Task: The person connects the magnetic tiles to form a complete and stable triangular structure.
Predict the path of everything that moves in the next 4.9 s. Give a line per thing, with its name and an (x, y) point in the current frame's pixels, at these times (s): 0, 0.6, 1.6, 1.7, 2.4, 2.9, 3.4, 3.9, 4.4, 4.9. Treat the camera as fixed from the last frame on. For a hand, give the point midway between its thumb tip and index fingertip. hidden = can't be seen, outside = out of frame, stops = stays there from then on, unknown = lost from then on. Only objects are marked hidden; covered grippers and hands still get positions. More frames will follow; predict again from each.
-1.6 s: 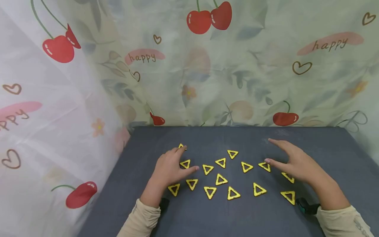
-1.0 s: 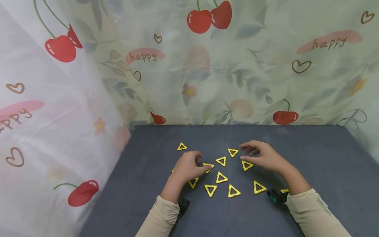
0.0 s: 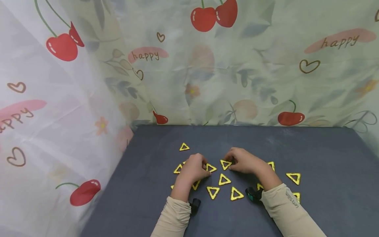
yellow and red triangular magnetic tile: (226, 165) (221, 167) (218, 165) (218, 165) (218, 165) (217, 165) (217, 165) (217, 165) (215, 165) (213, 165)
yellow and red triangular magnetic tile: (185, 163) (185, 163) (190, 161) (191, 161) (189, 162) (195, 162) (203, 165) (207, 165) stops
left hand: (209, 169) (212, 167) (201, 160) (195, 159) (189, 161) (196, 159) (203, 160) (208, 161) (210, 163) (201, 161)
right hand: (224, 163) (220, 165) (217, 162) (217, 162) (216, 162) (216, 163) (216, 163) (215, 163) (213, 163) (212, 164)

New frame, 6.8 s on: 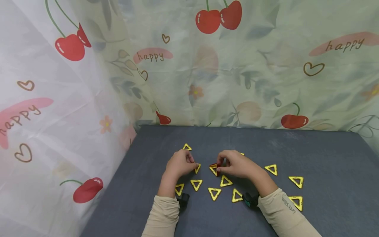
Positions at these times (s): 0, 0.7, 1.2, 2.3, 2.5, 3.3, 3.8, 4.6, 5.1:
yellow and red triangular magnetic tile: (197, 168) (211, 170) (214, 170) (213, 170) (213, 170) (212, 169) (211, 170) (213, 165) (213, 165)
yellow and red triangular magnetic tile: (187, 147) (187, 147) (187, 147) (187, 147) (187, 147) (187, 147) (185, 151) (184, 156) (186, 160)
left hand: (196, 162) (208, 165) (214, 164) (195, 153) (195, 153) (193, 153) (190, 152) (186, 156) (186, 159)

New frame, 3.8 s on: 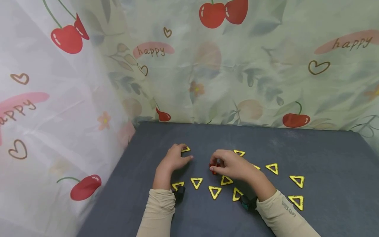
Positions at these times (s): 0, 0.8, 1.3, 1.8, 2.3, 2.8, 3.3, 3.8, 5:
yellow and red triangular magnetic tile: (186, 149) (185, 154) (186, 159) (186, 161) (186, 162) (188, 164) (187, 168) (190, 172) (199, 175)
yellow and red triangular magnetic tile: (197, 182) (197, 182) (196, 182) (199, 185) (200, 186) (200, 187) (201, 186) (204, 181) (207, 174)
left hand: (190, 150) (186, 154) (187, 157) (187, 160) (188, 160) (189, 163) (189, 167) (190, 170) (196, 172)
right hand: (210, 166) (195, 179) (196, 186) (200, 187) (200, 186) (201, 186) (203, 185) (205, 181) (209, 174)

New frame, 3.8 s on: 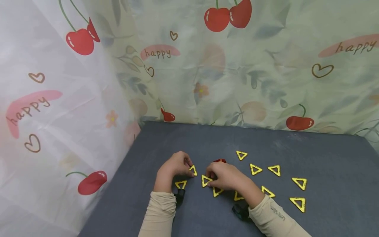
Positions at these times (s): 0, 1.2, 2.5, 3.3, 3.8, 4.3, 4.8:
yellow and red triangular magnetic tile: (193, 170) (201, 174) (200, 174) (200, 175) stops
yellow and red triangular magnetic tile: (206, 180) (209, 174) (209, 173) (207, 174) (206, 173) (205, 173) (202, 173)
yellow and red triangular magnetic tile: (181, 185) (181, 185) (183, 178) (185, 170) (194, 171) (196, 171) (197, 172)
left hand: (193, 170) (199, 171) (180, 176) (187, 164) (194, 165) (197, 167) (199, 172)
right hand: (207, 180) (211, 174) (211, 172) (209, 171) (208, 170) (207, 170) (200, 174)

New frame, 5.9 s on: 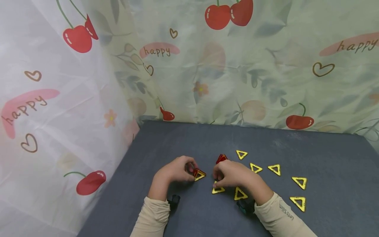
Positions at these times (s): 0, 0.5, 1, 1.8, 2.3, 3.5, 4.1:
yellow and red triangular magnetic tile: (195, 174) (193, 176) (194, 177) (200, 179) stops
yellow and red triangular magnetic tile: (218, 189) (217, 189) (216, 185) (210, 181) (210, 181) (205, 180) (206, 177)
left hand: (196, 172) (193, 174) (192, 174) (199, 177) (199, 177) (199, 177) (213, 167)
right hand: (214, 182) (216, 186) (218, 185) (213, 181) (215, 181) (205, 175) (231, 166)

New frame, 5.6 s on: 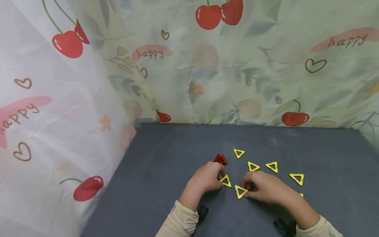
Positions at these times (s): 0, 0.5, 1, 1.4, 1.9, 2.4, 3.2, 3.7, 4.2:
yellow and red triangular magnetic tile: (226, 181) (229, 187) (232, 188) (233, 190) (234, 191) (232, 194) (233, 186) (236, 188) hidden
yellow and red triangular magnetic tile: (240, 192) (243, 186) (241, 188) (241, 188) (238, 189) (237, 188) (231, 178) (233, 181) hidden
yellow and red triangular magnetic tile: (265, 191) (265, 191) (265, 191) (265, 191) (265, 191) (265, 191) (263, 190) (249, 188) (246, 188)
left hand: (220, 178) (222, 183) (227, 186) (230, 186) (235, 184) (233, 185) (226, 179) (230, 182) unknown
right hand: (240, 191) (243, 185) (241, 187) (240, 187) (236, 184) (243, 181) (264, 190) (248, 188) (247, 189)

